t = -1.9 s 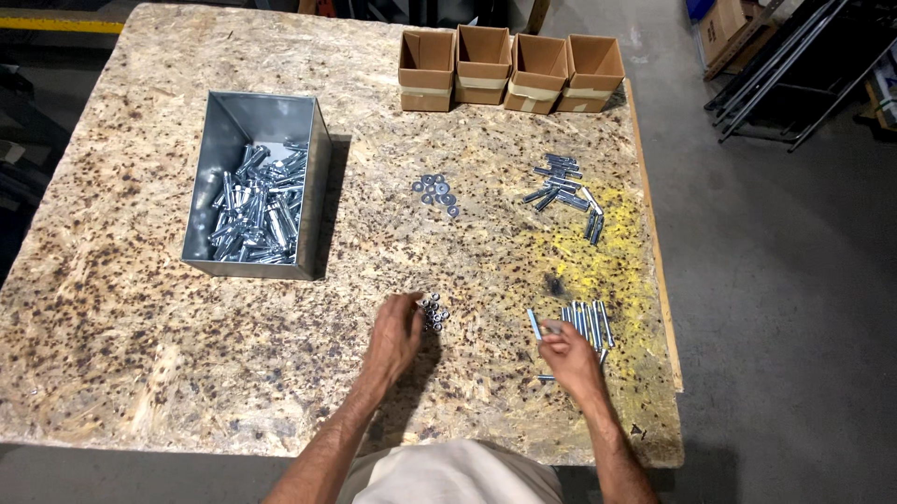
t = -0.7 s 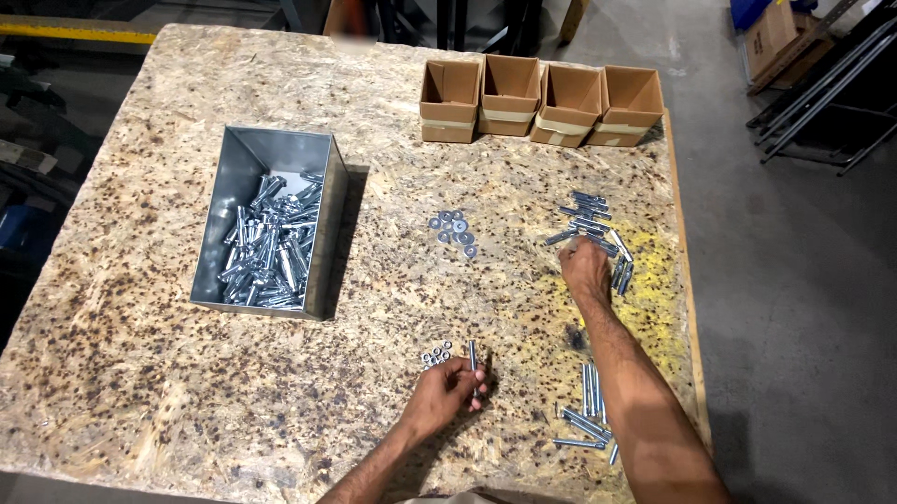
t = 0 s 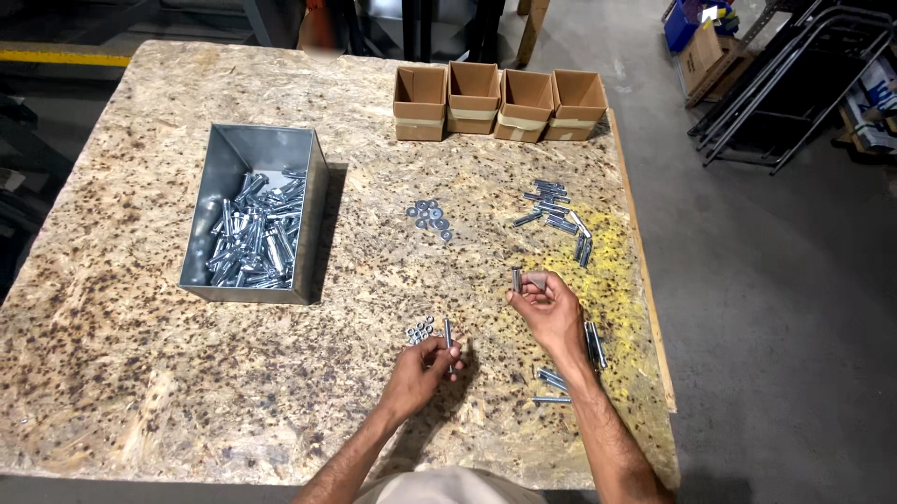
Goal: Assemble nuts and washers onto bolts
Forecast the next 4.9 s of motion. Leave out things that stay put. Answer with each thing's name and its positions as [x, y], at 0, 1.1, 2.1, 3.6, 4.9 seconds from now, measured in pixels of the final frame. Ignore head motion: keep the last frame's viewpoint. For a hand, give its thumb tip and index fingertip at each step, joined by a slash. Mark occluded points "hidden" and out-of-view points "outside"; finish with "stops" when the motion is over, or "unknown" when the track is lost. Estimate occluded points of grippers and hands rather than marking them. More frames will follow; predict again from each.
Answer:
long steel bolt: [448, 339] [465, 333] [473, 332] [494, 333] [484, 341]
metal anchor sleeve: [516, 281] [497, 305] [491, 332] [495, 331] [484, 340]
left hand: [453, 352]/[457, 358] [461, 350]/[464, 340] [459, 345]/[461, 320] [405, 357]/[414, 348] [395, 352]/[405, 349]
right hand: [512, 296]/[525, 277] [509, 317]/[518, 287] [487, 340]/[481, 315] [484, 346]/[485, 325] [483, 362]/[484, 340]

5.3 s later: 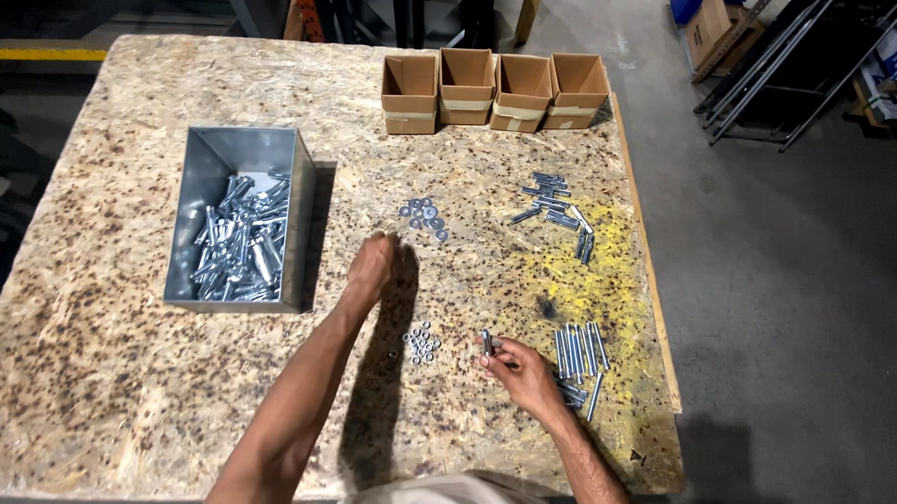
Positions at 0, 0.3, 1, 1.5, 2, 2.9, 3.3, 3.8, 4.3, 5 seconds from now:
long steel bolt: [486, 344] [487, 338] [475, 329] [480, 341] [489, 340] [478, 349] [474, 349] [474, 347] [471, 352] [467, 334]
metal anchor sleeve: [486, 343] [487, 337] [475, 329] [480, 342] [489, 341] [479, 351] [475, 350] [475, 349] [473, 350] [467, 334]
flat steel washer: hidden [405, 213] [467, 308] [480, 332] [489, 330] [469, 343] [463, 344] [465, 340] [462, 344] [445, 326]
small hex nut: [391, 356] [391, 356] hidden hidden hidden [463, 348] [459, 354] [463, 342] [457, 344] [441, 324]
left hand: [392, 250]/[397, 257] [401, 237]/[407, 228] [465, 315]/[472, 311] [467, 345]/[472, 337] [388, 363]/[395, 353] [462, 355]/[463, 343] [449, 362]/[479, 353] [451, 352]/[462, 349] [458, 351]/[452, 344] [437, 330]/[439, 318]

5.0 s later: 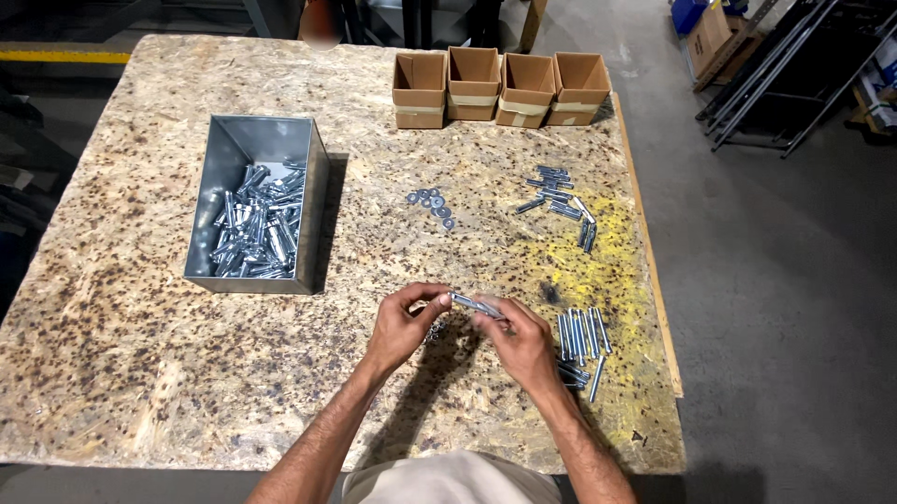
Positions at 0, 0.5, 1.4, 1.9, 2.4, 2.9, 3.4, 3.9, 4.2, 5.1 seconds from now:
long steel bolt: [475, 305] [480, 312] [479, 325] [467, 306] [474, 300] [483, 300] [479, 303] [480, 308] [465, 318] [253, 240]
metal anchor sleeve: [475, 305] [480, 312] [482, 326] [468, 306] [474, 300] [483, 300] [479, 303] [480, 308] [465, 318] [254, 241]
flat steel washer: [454, 297] [457, 305] [471, 322] [449, 297] [449, 293] [460, 297] [455, 299] [455, 307] [441, 318] hidden
small hex nut: [450, 295] [453, 304] [467, 320] [444, 295] [445, 292] [455, 297] [450, 298] [451, 307] [437, 318] hidden
left hand: [447, 300]/[449, 290] [448, 306]/[453, 294] [453, 317]/[466, 316] [449, 311]/[451, 289] [450, 304]/[446, 284] [456, 308]/[452, 283] [447, 300]/[450, 289] [456, 318]/[452, 288] [450, 330]/[449, 312] [270, 245]/[250, 233]
right hand: [476, 324]/[479, 298] [488, 323]/[481, 319] [485, 320]/[471, 324] [482, 328]/[484, 303] [503, 318]/[507, 303] [509, 313]/[515, 294] [504, 320]/[507, 301] [507, 317]/[513, 297] [493, 328]/[498, 310] [520, 323]/[515, 306]

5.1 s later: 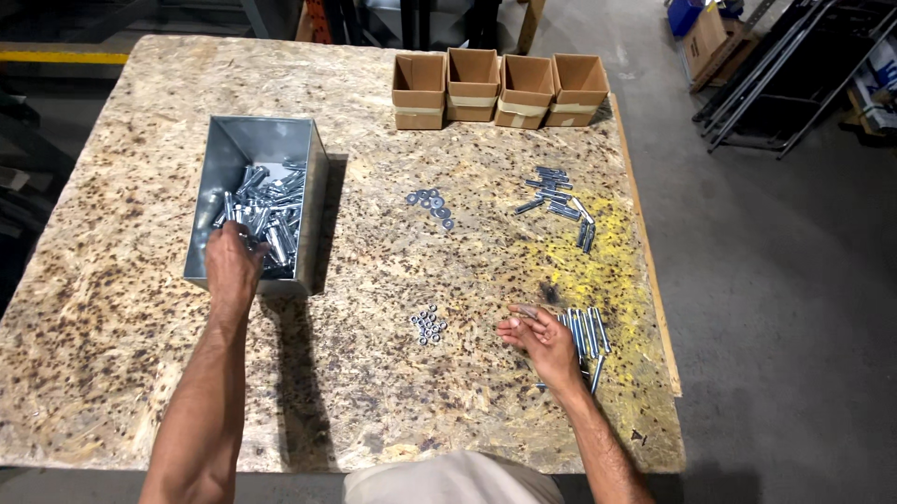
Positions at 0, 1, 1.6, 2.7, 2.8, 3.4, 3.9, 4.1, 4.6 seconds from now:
metal anchor sleeve: [587, 239] [587, 239] [587, 250] [482, 320] [483, 322] [484, 325] [482, 322] [466, 328] [468, 346]
left hand: [267, 246]/[247, 235] [464, 351]/[479, 346] [458, 345]/[473, 336] [467, 329]/[466, 311] [469, 331]/[468, 313] [474, 342]/[472, 322] [471, 339]/[472, 322] [459, 321]/[467, 300] [461, 333]/[475, 314]
right hand: [517, 324]/[513, 307] [600, 246]/[599, 251] [587, 245]/[596, 235] [499, 333]/[502, 301] [501, 331]/[503, 303] [507, 319]/[501, 303] [508, 321]/[502, 306] [487, 346]/[480, 331] [470, 359]/[464, 345]

